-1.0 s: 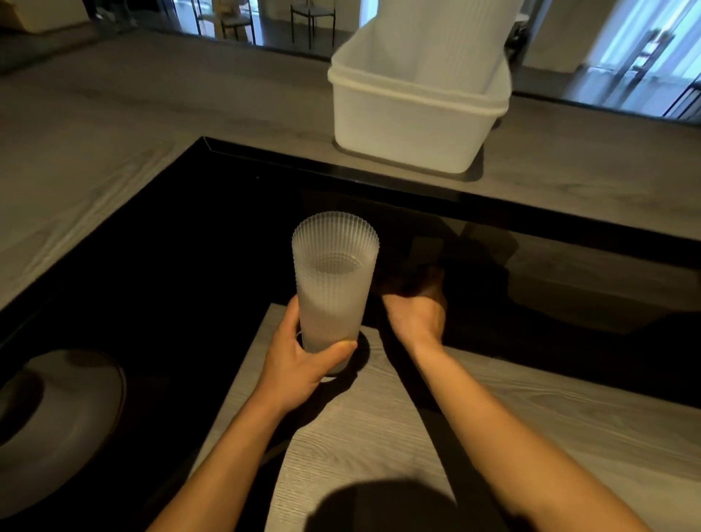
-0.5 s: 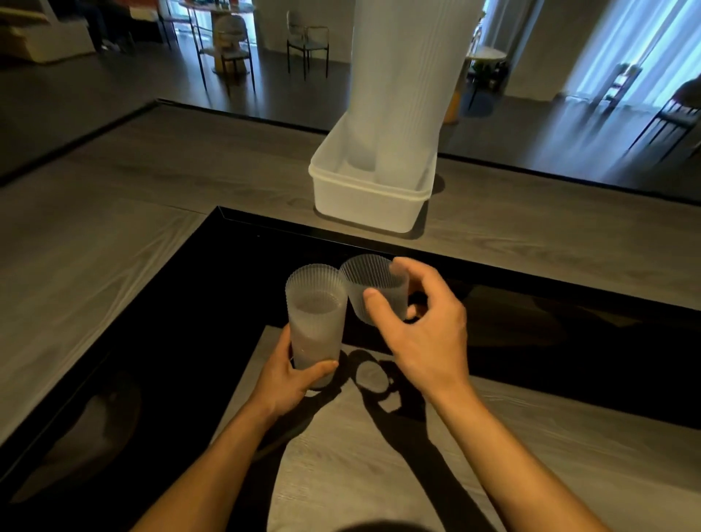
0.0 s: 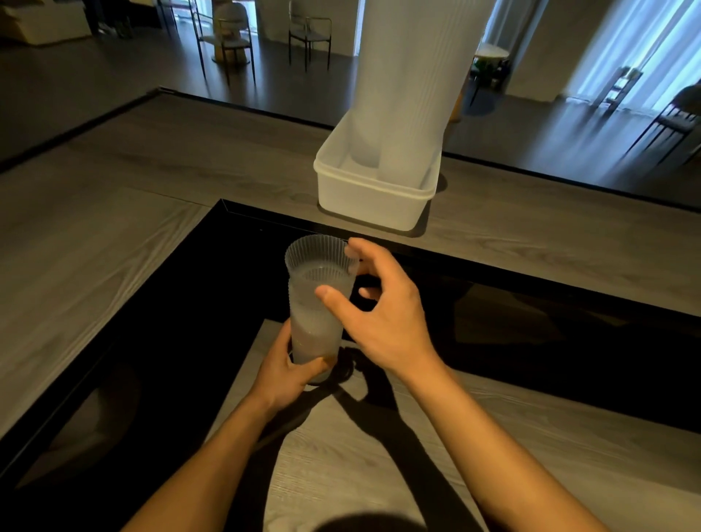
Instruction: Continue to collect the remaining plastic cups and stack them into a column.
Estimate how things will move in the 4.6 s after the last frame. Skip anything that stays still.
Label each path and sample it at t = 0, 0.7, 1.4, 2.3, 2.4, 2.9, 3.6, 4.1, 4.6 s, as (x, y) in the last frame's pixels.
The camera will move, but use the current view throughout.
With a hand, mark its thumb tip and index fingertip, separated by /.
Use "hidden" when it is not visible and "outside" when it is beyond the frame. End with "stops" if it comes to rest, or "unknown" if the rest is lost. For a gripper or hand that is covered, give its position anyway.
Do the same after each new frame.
stack of ribbed translucent plastic cups: (315, 327) (318, 321) (314, 316) (320, 321) (320, 322) (319, 330) (318, 318) (341, 292) outside
ribbed clear plastic cup: hidden hidden hidden (386, 297) (389, 281) (318, 270) hidden hidden hidden
left hand: (333, 359)/(311, 311) (336, 360)/(311, 313) (332, 365)/(314, 318) (336, 365)/(315, 319) (337, 366)/(316, 320) (334, 364)/(314, 317) (333, 361)/(317, 313) (340, 344)/(349, 290) outside
right hand: (322, 289)/(349, 237) (340, 334)/(363, 277) (391, 286)/(384, 290) (383, 320)/(405, 313) (389, 306)/(414, 287) (323, 295)/(345, 243) (319, 324)/(347, 248) (352, 275)/(359, 211) outside

